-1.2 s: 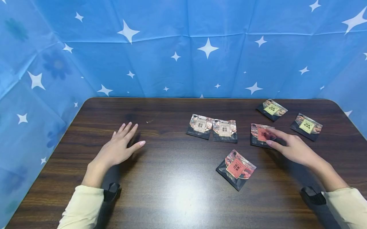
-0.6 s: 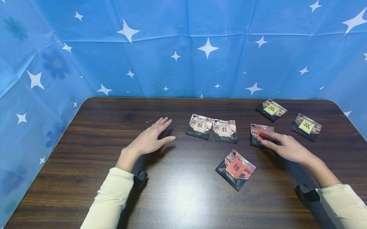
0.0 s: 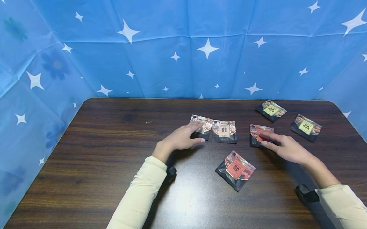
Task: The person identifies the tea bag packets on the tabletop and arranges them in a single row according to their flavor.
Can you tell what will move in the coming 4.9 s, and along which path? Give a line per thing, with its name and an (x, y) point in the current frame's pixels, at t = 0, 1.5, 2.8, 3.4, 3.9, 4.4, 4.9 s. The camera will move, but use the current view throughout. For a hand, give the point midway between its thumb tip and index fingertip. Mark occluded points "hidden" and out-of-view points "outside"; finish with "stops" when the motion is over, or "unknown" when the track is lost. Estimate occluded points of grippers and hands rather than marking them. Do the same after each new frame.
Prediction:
beige-label tea packet: (200, 127) (168, 129) (143, 134) stops
left hand: (198, 130) (168, 130) (142, 131) stops
right hand: (251, 135) (251, 135) (251, 135) (249, 132) (234, 128) (222, 128) (216, 129)

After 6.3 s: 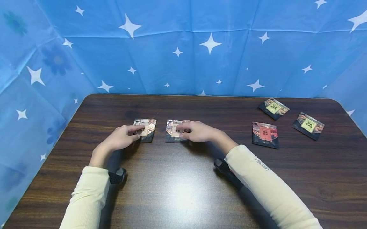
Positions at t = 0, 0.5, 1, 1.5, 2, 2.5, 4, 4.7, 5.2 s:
beige-label tea packet: (178, 131) (168, 131) stops
red-label tea packet: (237, 168) (237, 168) (237, 168) (237, 168) (237, 168) (237, 168) (242, 164) (239, 161) (230, 152)
right hand: (174, 130) (165, 131) (164, 130) (176, 127) (202, 131) (229, 139) (235, 160) (231, 159) (222, 150)

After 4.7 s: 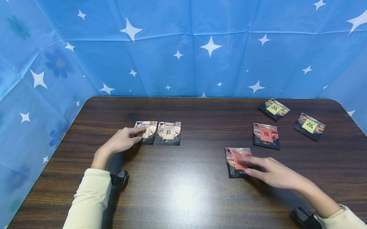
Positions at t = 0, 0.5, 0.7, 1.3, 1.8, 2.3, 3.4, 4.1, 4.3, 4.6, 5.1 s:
red-label tea packet: (240, 162) (231, 153) (227, 149) (212, 140) (202, 135) (196, 134) stops
right hand: (232, 160) (223, 152) (219, 148) (204, 139) (195, 134) (190, 133) (203, 126) (249, 124) (255, 127) (257, 130) (255, 131)

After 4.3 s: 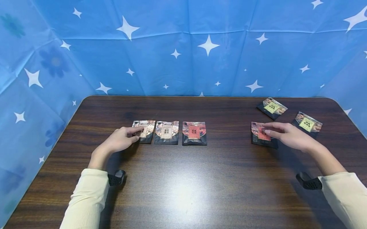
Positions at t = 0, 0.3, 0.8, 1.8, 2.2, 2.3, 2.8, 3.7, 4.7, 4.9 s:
red-label tea packet: (264, 135) (264, 135) (262, 134) (233, 134) (223, 133) stops
yellow-label tea packet: (272, 108) (272, 108) (272, 108) (272, 108) (272, 108) (272, 108) (272, 108) (272, 108) (269, 112) (267, 117)
right hand: (253, 126) (255, 129) (252, 130) (225, 130) (216, 131) (215, 131) (214, 131) (248, 114) (259, 120) (260, 123)

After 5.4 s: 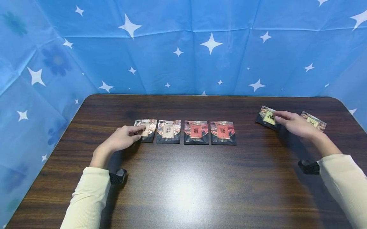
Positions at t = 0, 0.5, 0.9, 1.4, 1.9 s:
yellow-label tea packet: (270, 118) (262, 124) (252, 134) stops
right hand: (263, 114) (256, 121) (247, 128) (245, 128) (254, 123)

